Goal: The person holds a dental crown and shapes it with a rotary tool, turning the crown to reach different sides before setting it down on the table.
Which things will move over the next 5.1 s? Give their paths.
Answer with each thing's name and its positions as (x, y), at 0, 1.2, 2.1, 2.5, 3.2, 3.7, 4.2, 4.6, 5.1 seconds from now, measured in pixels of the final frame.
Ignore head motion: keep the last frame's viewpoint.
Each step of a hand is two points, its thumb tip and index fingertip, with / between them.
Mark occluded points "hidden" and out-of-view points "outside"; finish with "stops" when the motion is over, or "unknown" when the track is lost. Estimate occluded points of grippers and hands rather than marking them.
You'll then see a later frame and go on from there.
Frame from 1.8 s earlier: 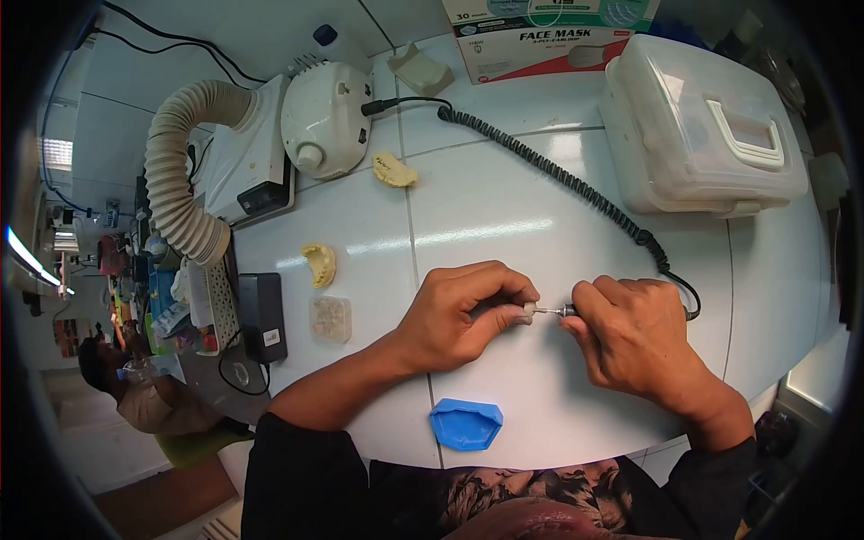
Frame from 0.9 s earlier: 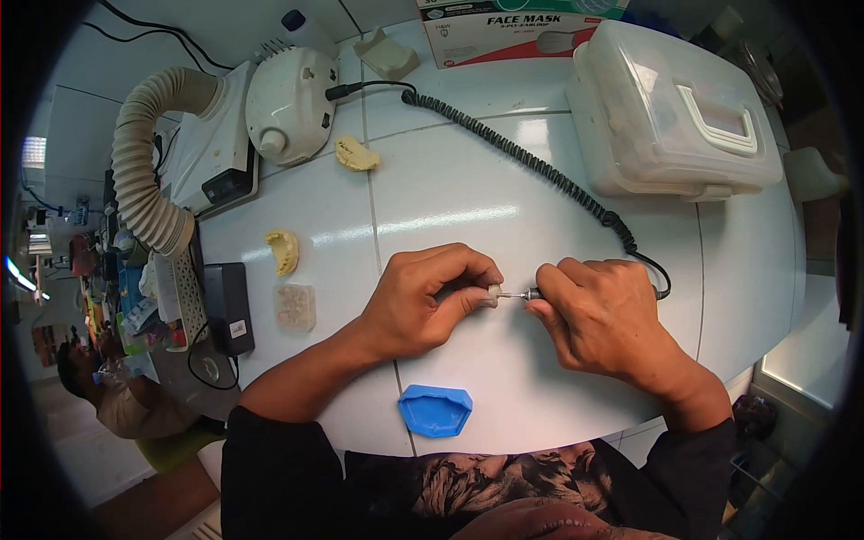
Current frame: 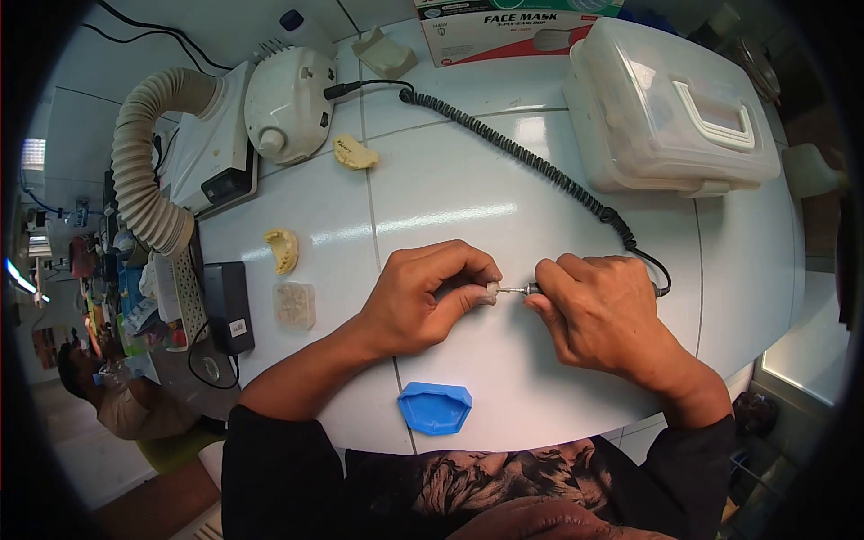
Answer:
small ivory dental crown: (491, 289) (497, 272) (498, 273) (497, 276) (497, 272) (497, 269) (498, 272) (493, 265) (492, 268)
rotary handpiece with coiled black cord: (533, 289) (541, 273) (537, 274) (536, 275) (536, 274) (540, 272) (538, 276) (549, 266) (547, 270)
left hand: (479, 290)/(488, 278) (490, 286)/(497, 263) (489, 284)/(498, 264) (492, 285)/(498, 266) (489, 286)/(498, 263) (489, 284)/(496, 261) (488, 285)/(499, 264) (487, 283)/(488, 259) (491, 288)/(486, 263)
right hand: (532, 299)/(562, 294) (538, 286)/(564, 281) (536, 288)/(562, 283) (536, 289)/(562, 282) (536, 290)/(562, 283) (541, 285)/(565, 283) (536, 290)/(562, 283) (545, 278)/(570, 278) (543, 280)/(569, 279)

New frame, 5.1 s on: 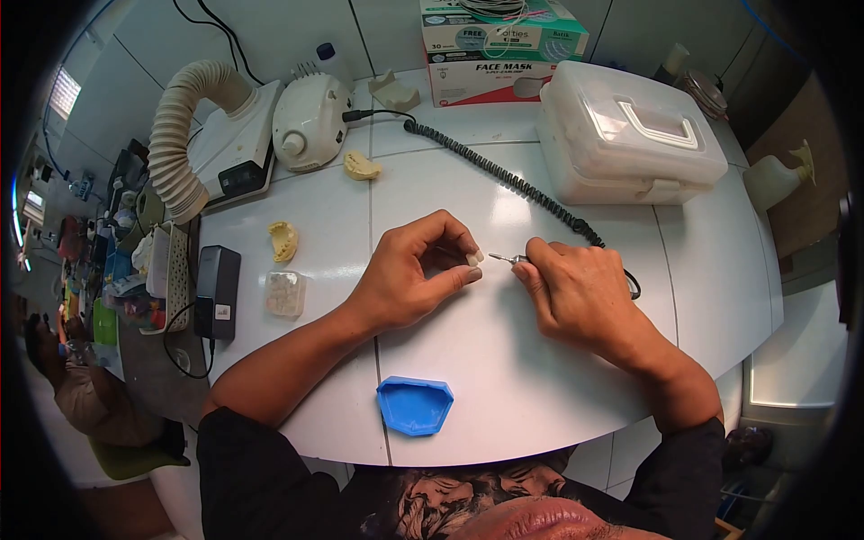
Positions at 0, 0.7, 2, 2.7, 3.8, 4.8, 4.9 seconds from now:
left hand: (473, 277)/(469, 253) (468, 273)/(473, 251) (478, 286)/(477, 269) stops

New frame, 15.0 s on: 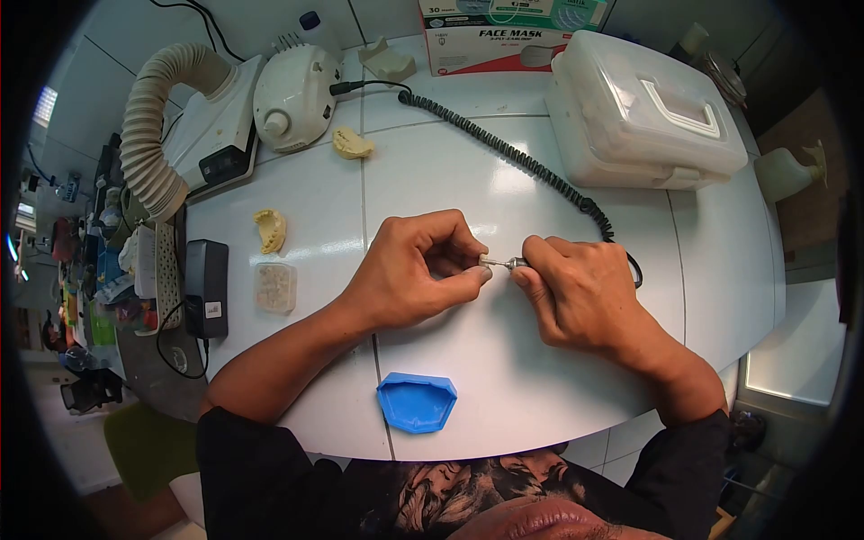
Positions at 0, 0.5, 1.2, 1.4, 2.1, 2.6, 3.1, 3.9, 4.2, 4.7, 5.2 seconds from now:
rotary handpiece with coiled black cord: (517, 263) (517, 263) (528, 250) (527, 250) (532, 254) (522, 265) (522, 265) (520, 267) (518, 267) (519, 267) (524, 263)
left hand: (484, 278)/(474, 262) (483, 277)/(474, 262) (475, 269)/(485, 244) (475, 265)/(483, 240) (471, 265)/(485, 244) (476, 281)/(490, 246) (478, 279)/(473, 256) (477, 281)/(470, 261) (475, 281)/(470, 264) (471, 278)/(468, 266) (462, 271)/(463, 256)
right hand: (516, 274)/(545, 274) (516, 272)/(546, 274) (530, 260)/(552, 266) (528, 258)/(553, 267) (528, 264)/(553, 265) (520, 275)/(547, 272) (520, 276)/(547, 273) (519, 277)/(547, 273) (518, 280)/(545, 273) (518, 279)/(546, 275) (525, 268)/(551, 268)

